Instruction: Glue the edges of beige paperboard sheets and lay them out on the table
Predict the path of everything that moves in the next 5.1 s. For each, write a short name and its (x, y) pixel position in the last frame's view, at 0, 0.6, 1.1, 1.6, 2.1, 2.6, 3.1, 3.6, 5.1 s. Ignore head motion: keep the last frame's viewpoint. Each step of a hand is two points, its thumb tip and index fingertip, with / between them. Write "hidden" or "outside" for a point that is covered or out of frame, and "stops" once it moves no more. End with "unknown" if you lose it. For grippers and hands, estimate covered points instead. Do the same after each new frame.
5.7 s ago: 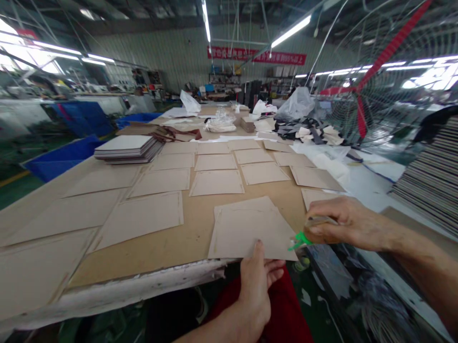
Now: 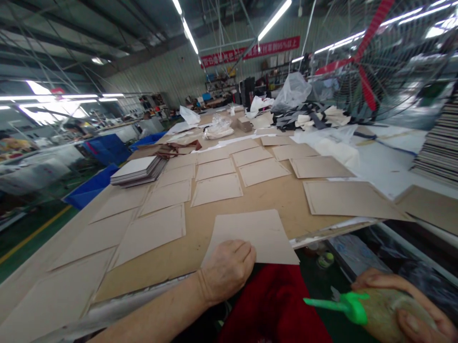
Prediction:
glue bottle with green nozzle: hidden hidden (339, 256) (315, 260) (320, 250) (294, 222) (248, 240) (227, 251) (227, 212)
beige paperboard sheet: (250, 238) (251, 241) (225, 181) (244, 197) (219, 195) (235, 244) (252, 266) (258, 258) (254, 246)
left hand: (253, 260)/(256, 260) (262, 274)/(248, 270) (215, 162)/(204, 178) (225, 175)/(223, 185) (217, 214)/(211, 214) (220, 261)/(221, 257) (243, 272)/(247, 269) (249, 262)/(260, 263) (246, 261)/(254, 261)

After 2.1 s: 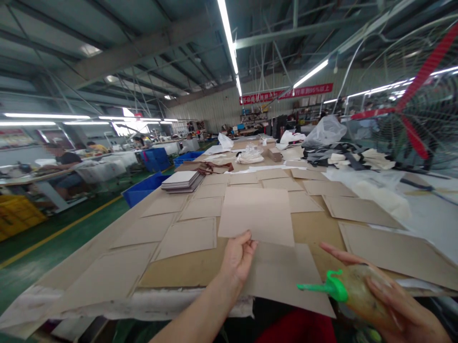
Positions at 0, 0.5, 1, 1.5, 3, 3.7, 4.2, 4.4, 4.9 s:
glue bottle with green nozzle: (365, 295) (334, 257) (286, 263) (264, 269) (262, 233) (297, 228) (270, 231) (301, 231) (295, 233)
beige paperboard sheet: (256, 215) (267, 266) (282, 297) (288, 289) (284, 276) (282, 277) (284, 277) (280, 274) (280, 276)
left hand: (251, 232)/(247, 231) (252, 279)/(251, 276) (272, 300)/(275, 298) (279, 291)/(290, 297) (275, 289)/(282, 293) (277, 287)/(283, 290) (278, 286)/(283, 287) stops
right hand: (368, 275)/(338, 256) (333, 247)/(325, 236) (281, 261)/(277, 250) (257, 268)/(256, 270) (257, 229)/(262, 236) (289, 224)/(297, 228) (265, 229)/(270, 232) (293, 227)/(297, 231) (290, 229)/(293, 232)

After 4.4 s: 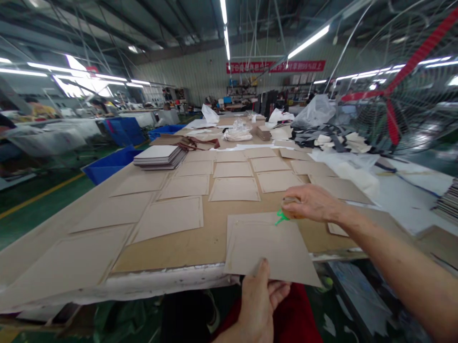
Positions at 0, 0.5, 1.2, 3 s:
glue bottle with green nozzle: (292, 209) (285, 211) (319, 213) (375, 287)
right hand: (285, 206)/(287, 209) (281, 207)/(283, 210) (313, 211)/(318, 216) (362, 282)/(358, 285)

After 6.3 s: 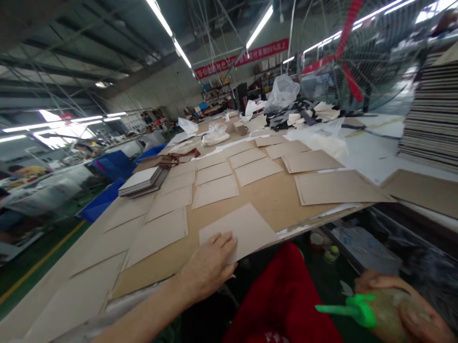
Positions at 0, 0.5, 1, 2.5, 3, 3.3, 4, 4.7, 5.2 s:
glue bottle with green nozzle: hidden hidden (320, 256) hidden (235, 236) (218, 243) (205, 234) (209, 240) (212, 222)
beige paperboard sheet: (238, 233) (208, 191) (228, 219) (240, 239) (233, 235) (229, 235) (242, 238) stops
left hand: (233, 264)/(238, 242) (176, 193)/(175, 209) (200, 208)/(204, 219) (235, 254)/(237, 251) (240, 248)/(256, 256) stops

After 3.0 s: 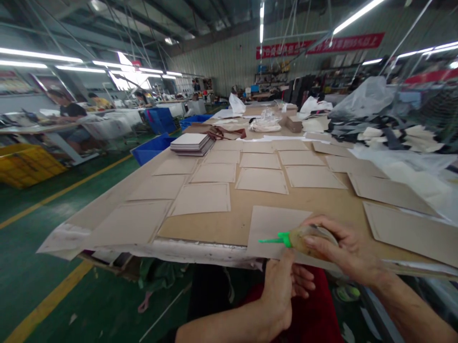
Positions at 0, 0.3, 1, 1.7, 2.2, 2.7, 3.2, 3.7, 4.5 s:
glue bottle with green nozzle: (309, 239) (288, 238) (273, 222) (277, 230) (275, 211) (273, 196) (279, 225) (276, 199) (324, 198)
beige paperboard sheet: (283, 232) (277, 229) (291, 239) (290, 239) (290, 238) (290, 233) (291, 239) (291, 235) (290, 234)
right hand: (307, 237)/(304, 237) (281, 236)/(285, 244) (266, 220)/(276, 229) (269, 224)/(278, 234) (268, 207)/(278, 214) (268, 193)/(277, 199) (271, 224)/(282, 231) (271, 195)/(279, 201) (315, 192)/(326, 198)

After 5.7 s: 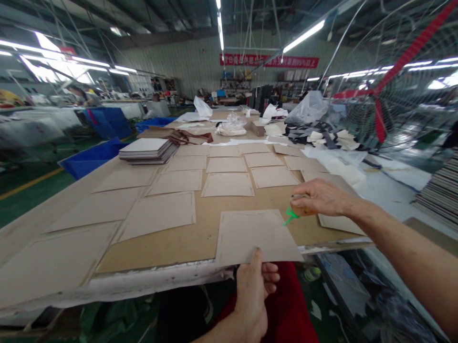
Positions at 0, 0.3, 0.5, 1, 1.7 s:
glue bottle with green nozzle: (301, 206) (297, 202) (308, 212) (314, 219) (341, 250)
right hand: (294, 202)/(306, 207) (291, 199)/(299, 204) (298, 209)/(309, 216) (306, 216)/(316, 224) (337, 250)/(346, 262)

